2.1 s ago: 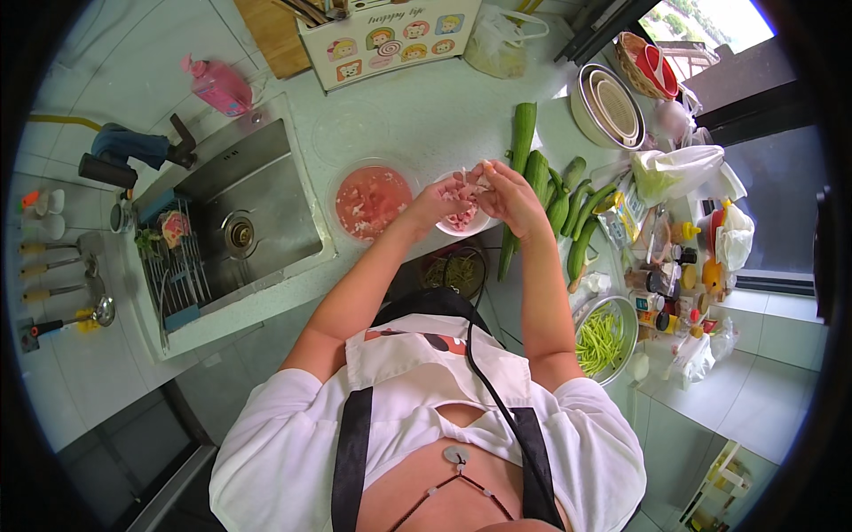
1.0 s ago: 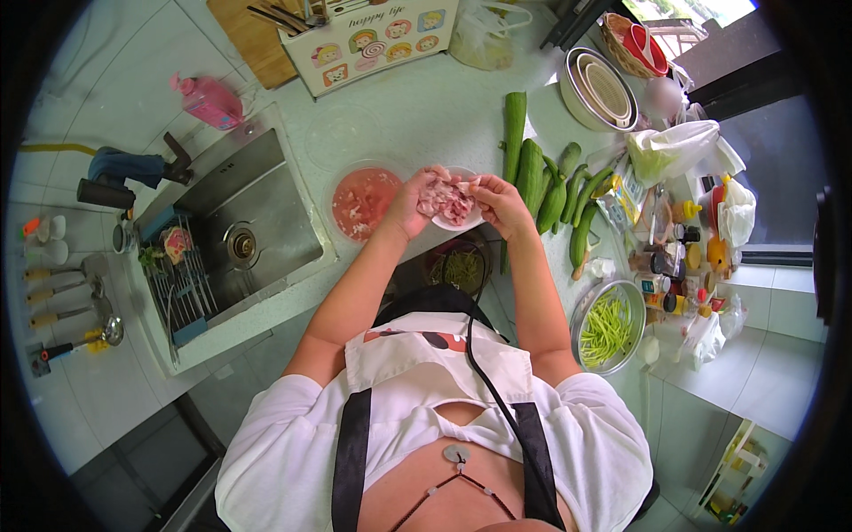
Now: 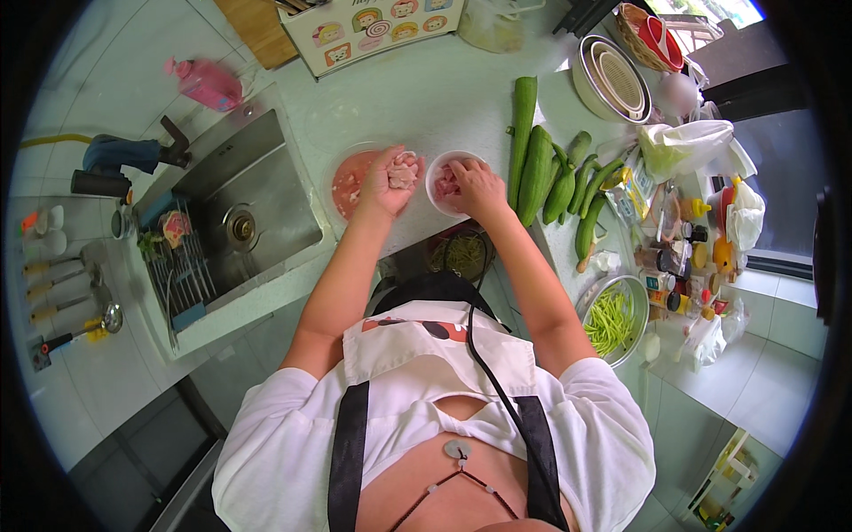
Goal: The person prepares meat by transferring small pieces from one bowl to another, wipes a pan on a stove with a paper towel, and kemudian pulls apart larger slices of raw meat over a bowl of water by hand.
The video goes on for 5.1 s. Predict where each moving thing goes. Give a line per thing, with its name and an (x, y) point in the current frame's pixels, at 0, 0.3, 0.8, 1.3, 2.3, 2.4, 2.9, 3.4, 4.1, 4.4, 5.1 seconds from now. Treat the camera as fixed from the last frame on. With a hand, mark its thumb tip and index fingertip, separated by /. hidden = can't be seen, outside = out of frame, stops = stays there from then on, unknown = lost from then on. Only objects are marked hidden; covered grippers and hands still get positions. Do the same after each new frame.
handful of fatty raw meat pieces: (402, 172) (394, 179) (407, 182) (439, 179) (419, 179) (419, 180) (425, 181) (439, 186) stops
left hand: (401, 145)/(394, 160) (391, 150)/(385, 160) (413, 155)/(413, 156) (458, 169)/(457, 164) (417, 146)/(418, 167) (418, 146)/(418, 167) (430, 149)/(429, 162) (457, 162)/(460, 160) (452, 159)/(453, 162) stops
right hand: (452, 193)/(455, 171) (442, 174)/(450, 166) (456, 166)/(455, 167) (460, 177)/(469, 169) (456, 175)/(456, 167) (455, 177)/(454, 170) (484, 156)/(471, 157) (484, 157)/(482, 152) (485, 165)/(485, 160) (478, 180)/(468, 174) (476, 178)/(476, 174)

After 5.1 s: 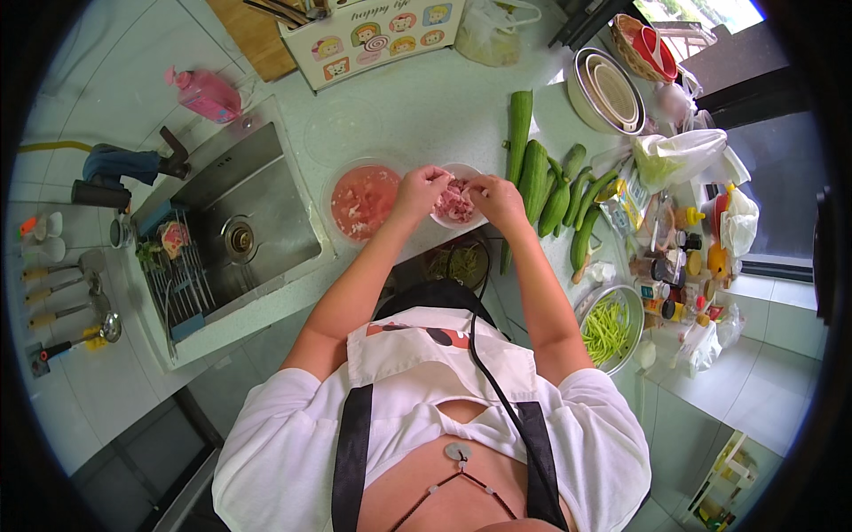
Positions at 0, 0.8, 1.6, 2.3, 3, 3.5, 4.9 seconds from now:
handful of fatty raw meat pieces: (437, 199) (444, 196) (430, 199) (410, 192) (397, 197) stops
left hand: (448, 176)/(449, 179) (459, 174)/(462, 180) (444, 172)/(433, 181) (417, 175)/(410, 165) (402, 178)/(400, 168) (399, 174)/(398, 166) (388, 182)/(393, 172)
right hand: (473, 192)/(473, 188) (467, 198)/(463, 179) (462, 186)/(461, 179) (483, 185)/(479, 176) (455, 193)/(459, 186) (478, 187)/(468, 179) (448, 187)/(448, 179)

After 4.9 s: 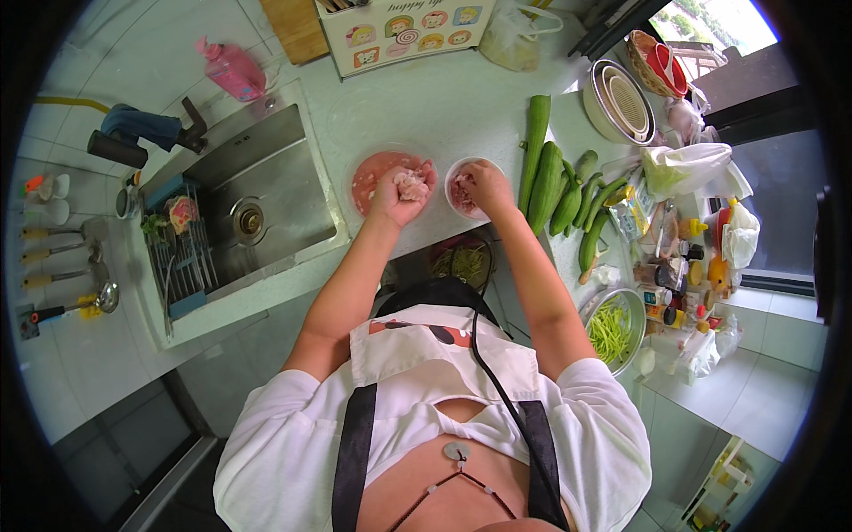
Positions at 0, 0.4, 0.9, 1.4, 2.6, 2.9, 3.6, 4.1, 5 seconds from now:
handful of fatty raw meat pieces: (411, 186) (425, 185) (438, 181) (419, 186) (418, 185) (417, 183) (423, 184) (430, 186) (454, 178)
left hand: (408, 169)/(413, 160) (426, 164)/(435, 158) (437, 158)/(449, 157) (416, 153)/(424, 160) (415, 153)/(417, 166) (414, 150)/(419, 165) (423, 149)/(426, 166) (433, 151)/(433, 169) (448, 149)/(460, 155)
right hand: (464, 180)/(465, 173) (491, 167)/(483, 171) (483, 166)/(483, 159) (466, 176)/(467, 170) (492, 177)/(488, 168) (498, 179)/(499, 173) (490, 174)/(487, 174) (501, 184)/(488, 176) (482, 169)/(477, 158)

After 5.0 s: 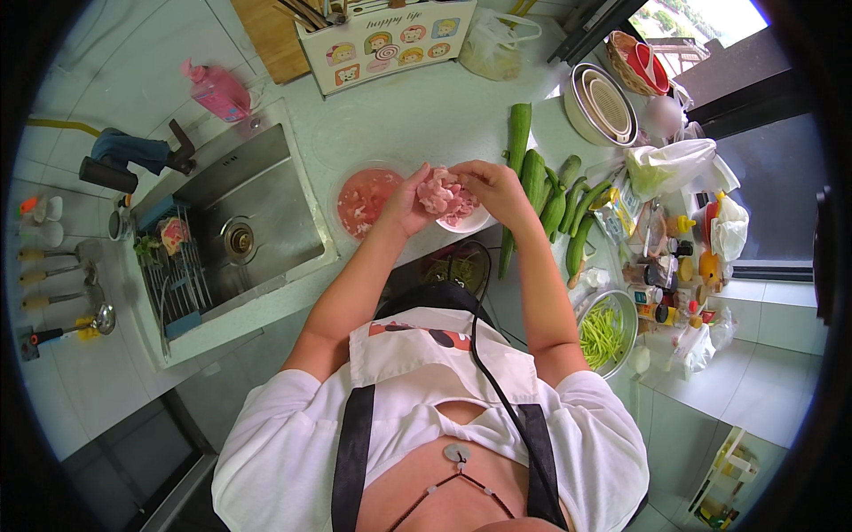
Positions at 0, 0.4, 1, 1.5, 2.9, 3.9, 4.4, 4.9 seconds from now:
handful of fatty raw meat pieces: (437, 193) (422, 194) (374, 196) (339, 241) (357, 203) (366, 206) (402, 365) (413, 524)
left hand: (429, 164)/(443, 170) (431, 174)/(425, 177) (360, 165)/(371, 173) (320, 217)/(334, 223) (347, 171)/(350, 184) (365, 172)/(364, 188) (432, 338)/(409, 351) (439, 528)/(421, 524)
right hand: (464, 183)/(458, 172) (480, 187)/(481, 181) (445, 223)/(444, 217) (400, 257)/(397, 252) (381, 198)/(383, 193) (448, 263)/(456, 273) (477, 458)/(469, 453) outside

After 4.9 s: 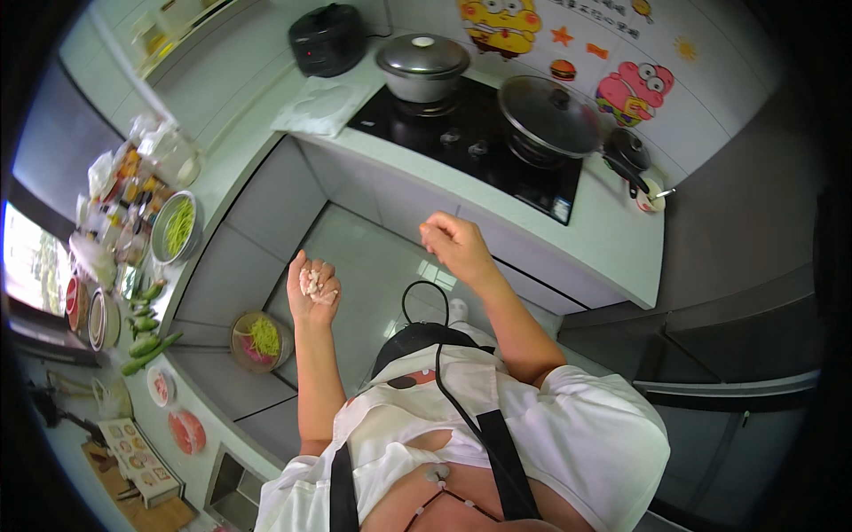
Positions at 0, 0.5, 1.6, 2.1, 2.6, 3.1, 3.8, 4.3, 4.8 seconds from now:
handful of fatty raw meat pieces: (317, 283) (489, 162) (483, 112) (520, 108) (533, 107) (525, 113) (560, 195) (525, 205) (461, 202)
glass wok lid with black knob: (550, 114) (550, 114) (562, 96) (605, 151) (620, 173) (625, 189) (638, 267) (612, 254) (602, 236)
left hand: (300, 254)/(303, 279) (480, 135)/(482, 153) (474, 97)/(482, 100) (511, 95)/(520, 97) (523, 93)/(534, 96) (521, 92)/(521, 101) (566, 178)/(562, 185) (525, 184)/(526, 193) (453, 179)/(452, 192)
right hand: (424, 229)/(427, 241) (573, 146)/(573, 146) (577, 96)/(583, 86) (625, 164)/(633, 153) (639, 188)/(647, 177) (643, 203)/(652, 192) (653, 275)/(662, 265) (619, 253)/(626, 246) (607, 232)/(617, 223)

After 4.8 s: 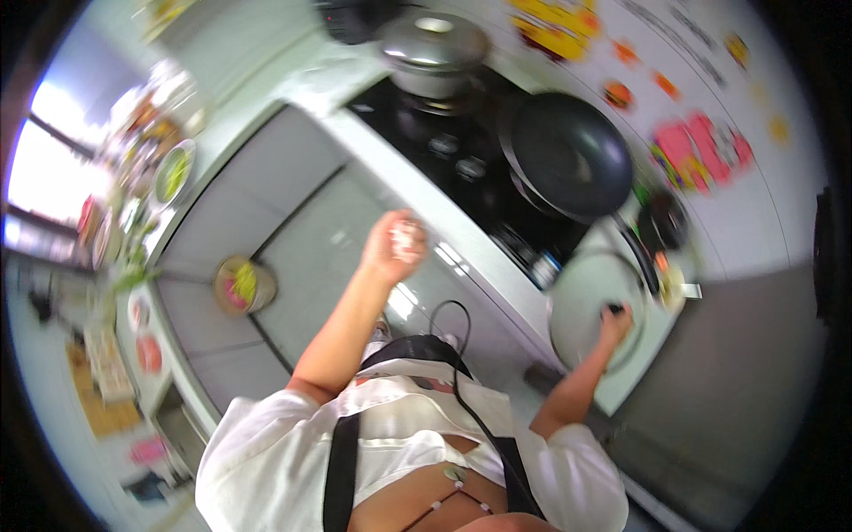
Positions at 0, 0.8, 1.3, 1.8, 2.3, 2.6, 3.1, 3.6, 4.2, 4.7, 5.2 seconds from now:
handful of fatty raw meat pieces: (406, 241) (154, 259) (145, 220) (142, 174) (143, 177) (184, 165) (303, 150) (462, 138) (480, 145) (466, 140) (469, 140)
white paper towel: hidden hidden hidden (160, 79) (152, 73) (242, 101) (433, 157) (568, 159) (565, 183) (546, 141) (591, 163)
left hand: (405, 212)/(398, 227) (140, 248)/(146, 252) (136, 215)/(139, 217) (136, 171)/(138, 173) (136, 173)/(138, 175) (179, 152)/(181, 157) (309, 125)/(301, 138) (470, 116)/(460, 126) (487, 124)/(483, 134) (472, 122)/(461, 130) (477, 120)/(469, 129)
right hand: (605, 309)/(621, 302) (267, 115)/(267, 113) (174, 106)/(175, 100) (159, 77)/(164, 74) (158, 82)/(158, 70) (258, 100)/(257, 84) (455, 188)/(472, 161) (586, 181)/(597, 168) (565, 180)/(572, 174) (537, 140)/(542, 141) (586, 158)/(588, 158)

